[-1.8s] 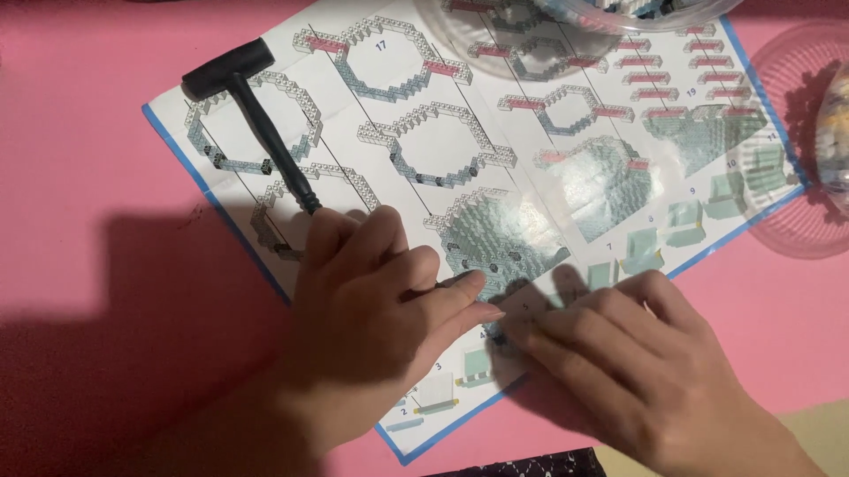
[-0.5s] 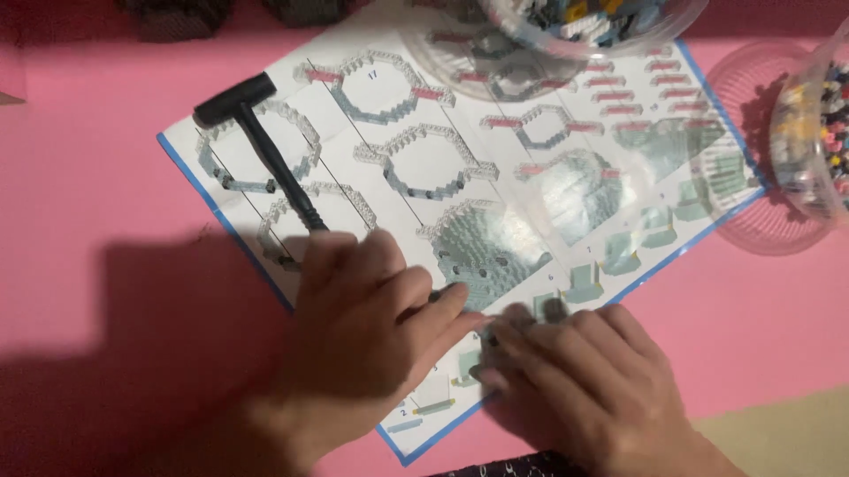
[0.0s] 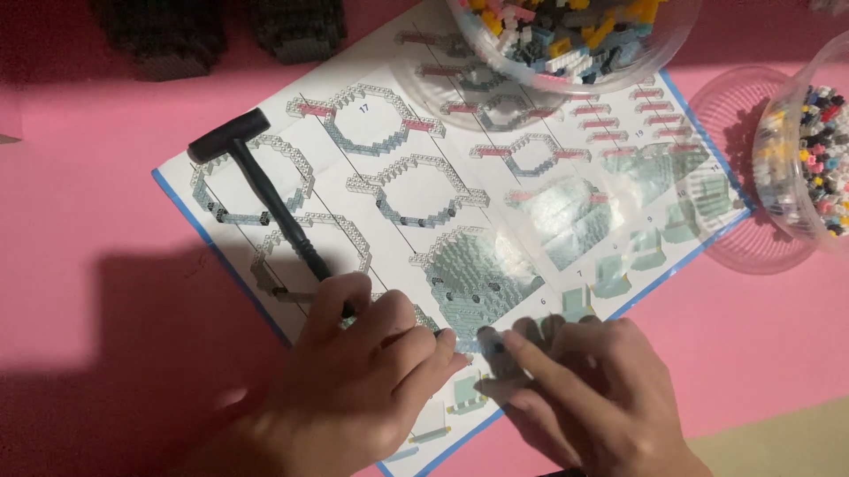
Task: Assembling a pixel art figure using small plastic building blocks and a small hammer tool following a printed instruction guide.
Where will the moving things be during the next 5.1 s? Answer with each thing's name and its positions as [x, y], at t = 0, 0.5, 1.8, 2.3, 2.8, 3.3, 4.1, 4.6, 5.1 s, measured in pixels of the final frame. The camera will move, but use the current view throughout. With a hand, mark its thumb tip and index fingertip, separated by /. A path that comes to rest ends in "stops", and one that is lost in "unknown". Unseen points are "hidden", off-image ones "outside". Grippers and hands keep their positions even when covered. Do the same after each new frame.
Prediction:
light blue block assembly: [472, 347] [484, 326] stops
left hand: [469, 349]/[448, 331] [471, 351]/[452, 328] [432, 326]/[416, 359] [393, 317]/[412, 346] [412, 322]/[392, 362] [386, 317]/[405, 340] [417, 311]/[399, 360] [396, 323]/[397, 368] [429, 304]/[412, 358]
right hand: [509, 390]/[512, 334] [534, 389]/[524, 320] outside outside outside outside outside outside outside

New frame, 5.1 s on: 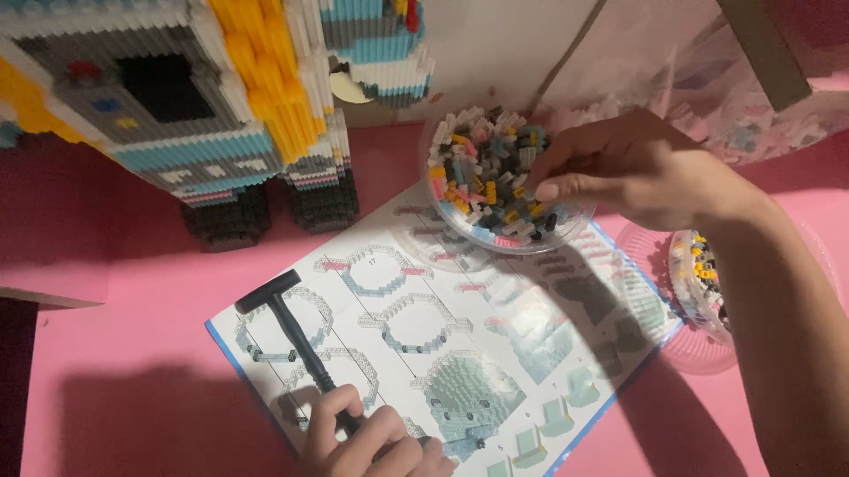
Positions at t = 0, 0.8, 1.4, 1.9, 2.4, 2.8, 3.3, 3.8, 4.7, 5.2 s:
light blue block assembly: [464, 445] [464, 445] [464, 445] [464, 445] [472, 442] [482, 446] [484, 443] [487, 440] [485, 443] [476, 448]
left hand: [422, 426]/outside [444, 427]/[408, 459] [416, 429]/[410, 458] [436, 437]/[423, 458] [460, 467]/[467, 441] outside/[475, 446] [473, 466]/[474, 445] [479, 469]/[478, 442] outside/[476, 438] outside/[473, 443]
right hand: [541, 193]/[529, 188] [517, 229]/[509, 220] [531, 391]/[538, 355] [536, 435]/[535, 401] [511, 447]/[522, 431] [519, 464]/[511, 433] [517, 460]/[512, 433] [506, 447]/[506, 432] [502, 447]/[502, 430] [499, 456]/[507, 429]

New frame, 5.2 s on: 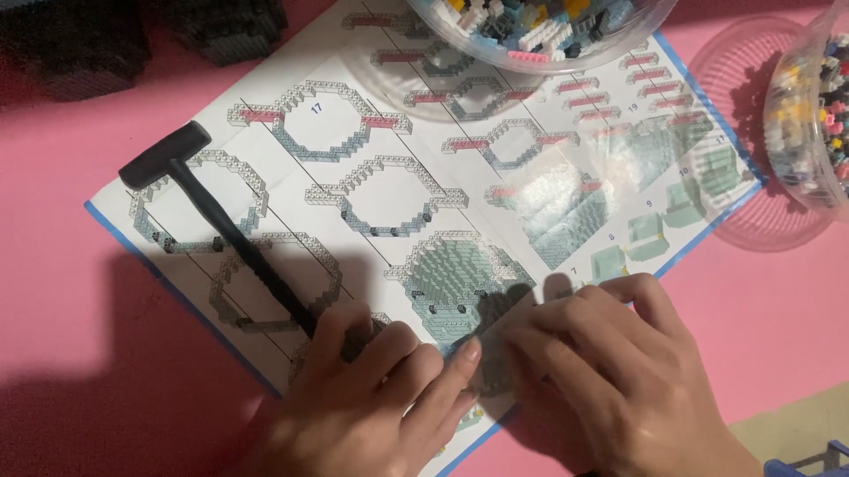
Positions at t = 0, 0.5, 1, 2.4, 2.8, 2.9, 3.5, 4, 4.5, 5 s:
light blue block assembly: [472, 347] hidden hidden [465, 330] [465, 330] [465, 330] [465, 330] [465, 330] [465, 332] [476, 351]
small light blue brick: hidden hidden hidden [482, 320] [482, 320] [482, 320] [482, 320] [482, 320] [484, 324] [493, 356]
tiny black brick: hidden hidden hidden hidden hidden hidden hidden [523, 317] [508, 292] [504, 318]
left hand: [482, 381]/[468, 344] [449, 374]/[467, 353] [450, 383]/[471, 360] [445, 334]/[441, 342] [417, 352]/[440, 323] [409, 352]/[437, 318] [424, 331]/[432, 322] [416, 345]/[434, 322] [410, 343]/[431, 321] [413, 348]/[443, 321]
right hand: [502, 360]/[513, 328] [511, 355]/[511, 327] [523, 390]/[505, 327] outside [823, 92]/[823, 81] [825, 94]/[823, 82] [616, 361]/[607, 338] [525, 331]/[532, 304] [512, 352]/[525, 295] [526, 344]/[512, 310]

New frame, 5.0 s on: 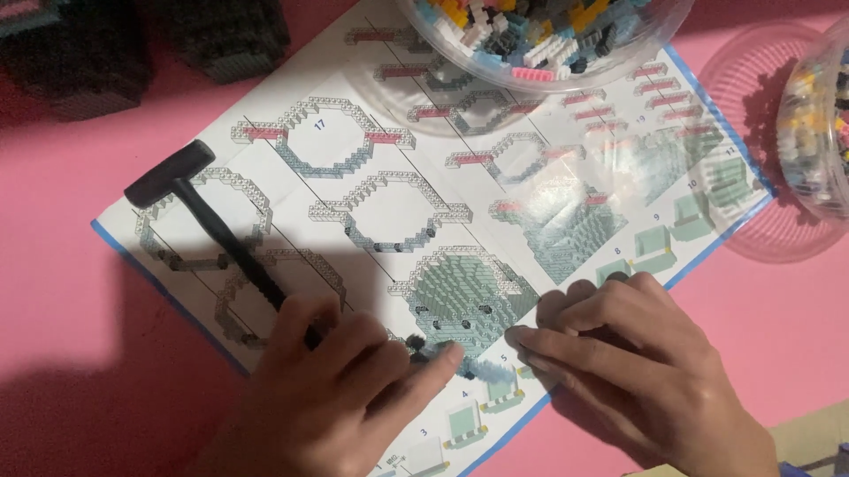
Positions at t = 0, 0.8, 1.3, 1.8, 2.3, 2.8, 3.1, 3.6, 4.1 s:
tiny black brick: [511, 339] [510, 396] [506, 393] [506, 389] [506, 389] [504, 388] [501, 389] hidden hidden
left hand: [420, 371]/[450, 342] [488, 405]/[464, 387] [488, 404]/[470, 383] [485, 401]/[474, 383] [486, 406]/[475, 383] [480, 407]/[473, 382] [476, 407]/[470, 382] [475, 417]/[478, 397] [475, 421]/[469, 408]
right hand: [534, 366]/[519, 332] [532, 410]/[512, 388] [528, 407]/[506, 389] [527, 395]/[508, 386] [526, 400]/[505, 385] [529, 398]/[507, 385] [526, 388]/[505, 390] [508, 384]/[505, 403] [535, 448]/[540, 427]

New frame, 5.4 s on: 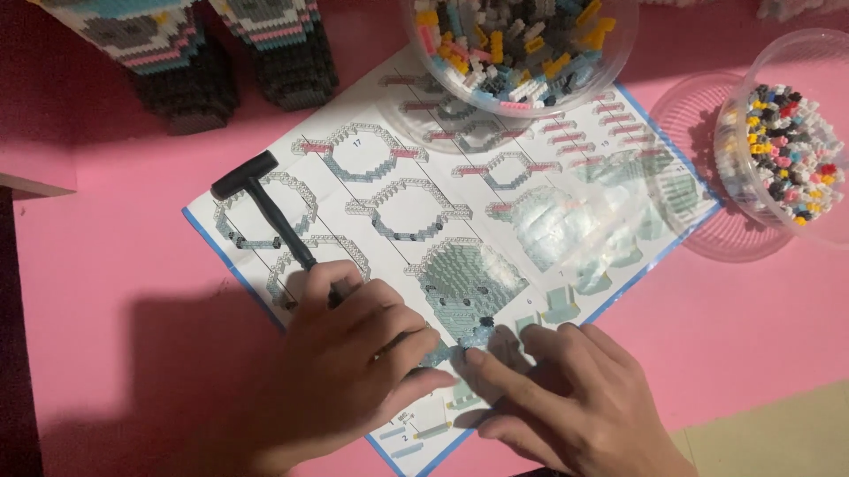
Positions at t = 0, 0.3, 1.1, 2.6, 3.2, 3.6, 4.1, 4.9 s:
small black hammer: [280, 227] [280, 227] [280, 227] [280, 227] [282, 222] [563, 327] [566, 374] [582, 379]
left hand: [458, 368]/[428, 343] [452, 345]/[432, 346] [453, 341]/[428, 348] [462, 363]/[472, 346] [484, 398]/[442, 397] [479, 388]/[469, 349] [475, 386]/[470, 349] [471, 383]/[465, 350]
right hand: [476, 419]/[476, 358] [473, 420]/[482, 352] [475, 404]/[486, 340] [503, 347]/[498, 310] [309, 264]/[366, 267] [620, 382]/[612, 366] [632, 414]/[631, 405] [633, 401]/[614, 396]

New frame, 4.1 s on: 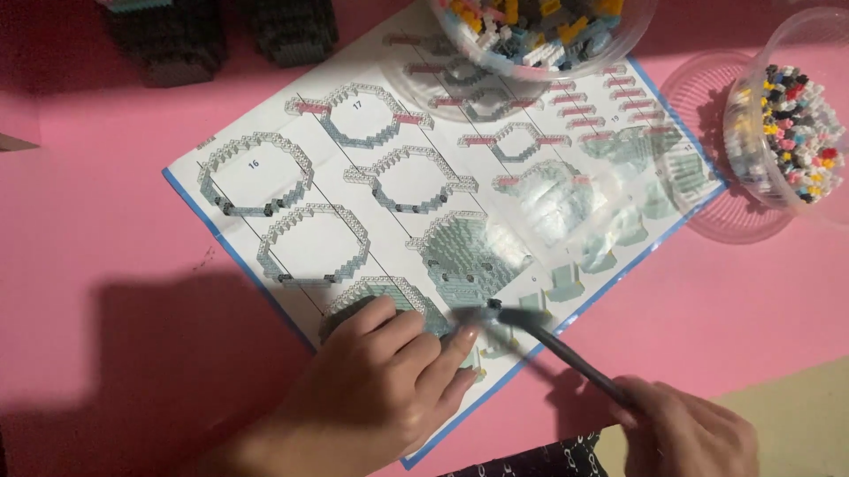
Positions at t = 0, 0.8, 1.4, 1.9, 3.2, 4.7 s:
small black hammer: [568, 355] [584, 360] [592, 365] [721, 306] [275, 215] [269, 205]
left hand: [481, 366]/[475, 327] [476, 362]/[471, 329] [473, 361]/[469, 327] [479, 362]/[473, 323] [489, 381]/[453, 357] [448, 334]/[425, 310]
right hand: [634, 395]/[632, 386] [635, 382]/[615, 377] [625, 392]/[624, 383] [720, 344]/[698, 343] [306, 283]/[364, 275] [474, 382]/[472, 338]

